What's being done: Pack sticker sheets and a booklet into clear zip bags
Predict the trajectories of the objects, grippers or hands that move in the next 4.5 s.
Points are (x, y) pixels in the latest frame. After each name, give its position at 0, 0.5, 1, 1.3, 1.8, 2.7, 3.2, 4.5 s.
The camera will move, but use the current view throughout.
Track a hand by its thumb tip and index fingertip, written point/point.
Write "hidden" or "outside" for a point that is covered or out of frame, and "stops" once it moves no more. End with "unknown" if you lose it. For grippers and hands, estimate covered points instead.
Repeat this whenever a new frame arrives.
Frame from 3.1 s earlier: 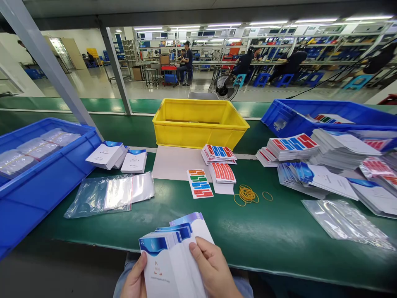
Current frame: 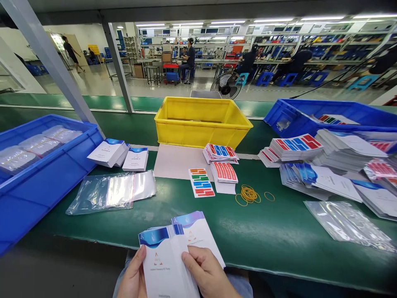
stack of white and blue booklets: (166, 263) (155, 263) (165, 264) stops
left hand: (151, 247)/(159, 236) (145, 245)/(151, 242) (150, 243)/(153, 242) (149, 243)/(153, 243) (149, 242)/(153, 236) (150, 242)/(153, 241) stops
right hand: (180, 251)/(189, 272) (209, 233)/(208, 216) (179, 254)/(185, 276) (180, 254)/(190, 275) (192, 244)/(196, 263) (181, 251)/(189, 274) (194, 242)/(191, 257) (182, 251)/(184, 281)

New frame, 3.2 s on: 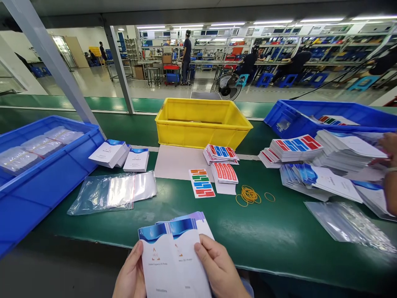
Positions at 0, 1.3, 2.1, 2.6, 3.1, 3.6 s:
right hand: (195, 242)/(192, 257) (183, 251)/(185, 281) (197, 239)/(193, 251) (183, 257)/(176, 276) (177, 255)/(182, 279) (182, 248)/(188, 274)

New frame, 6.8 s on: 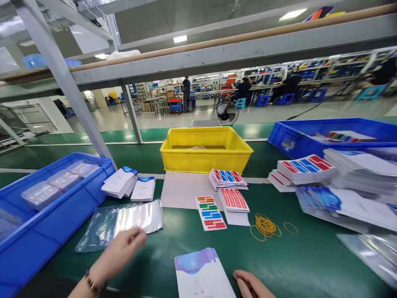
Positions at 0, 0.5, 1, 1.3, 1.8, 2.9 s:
stack of white and blue booklets: (202, 276) outside outside (198, 291) (193, 278) (198, 268)

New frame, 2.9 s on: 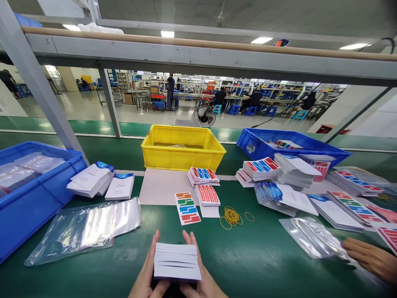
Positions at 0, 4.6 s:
stack of white and blue booklets: (177, 263) outside
left hand: (165, 276)/(156, 238) (139, 291)/(157, 286)
right hand: (181, 285)/(190, 234) (174, 284)/outside

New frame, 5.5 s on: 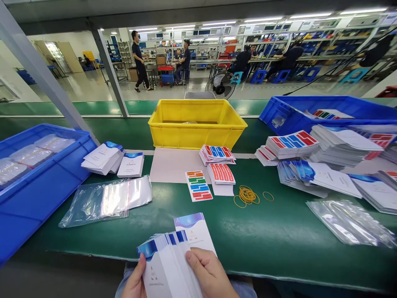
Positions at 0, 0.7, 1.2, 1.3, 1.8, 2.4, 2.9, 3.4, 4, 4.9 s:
left hand: (154, 256)/(169, 246) (152, 258)/(166, 247) (150, 257)/(164, 243) (151, 257)/(165, 245) (148, 258)/(160, 254) (153, 256)/(167, 248) (148, 259)/(162, 251) (148, 258)/(163, 254) (149, 259)/(164, 250) (147, 252)/(151, 238)
right hand: (186, 250)/(196, 271) (181, 260)/(195, 281) (185, 253)/(200, 275) (186, 251)/(199, 274) (197, 237)/(195, 249) (177, 265)/(192, 283) (176, 262)/(189, 282) (188, 252)/(184, 263) (195, 247)/(186, 234) (178, 256)/(178, 278)

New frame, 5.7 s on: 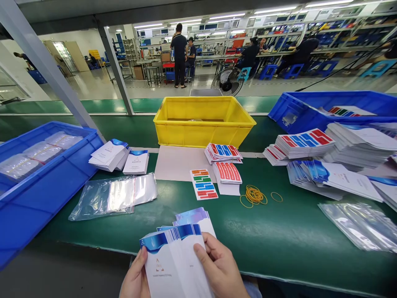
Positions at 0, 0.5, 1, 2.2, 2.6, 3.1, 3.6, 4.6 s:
right hand: (195, 243)/(189, 250) (185, 258)/(180, 278) (180, 255)/(189, 274) (179, 260)/(192, 279) (182, 257)/(192, 279) (183, 257)/(193, 279) (183, 257)/(176, 242) (180, 255)/(192, 276)

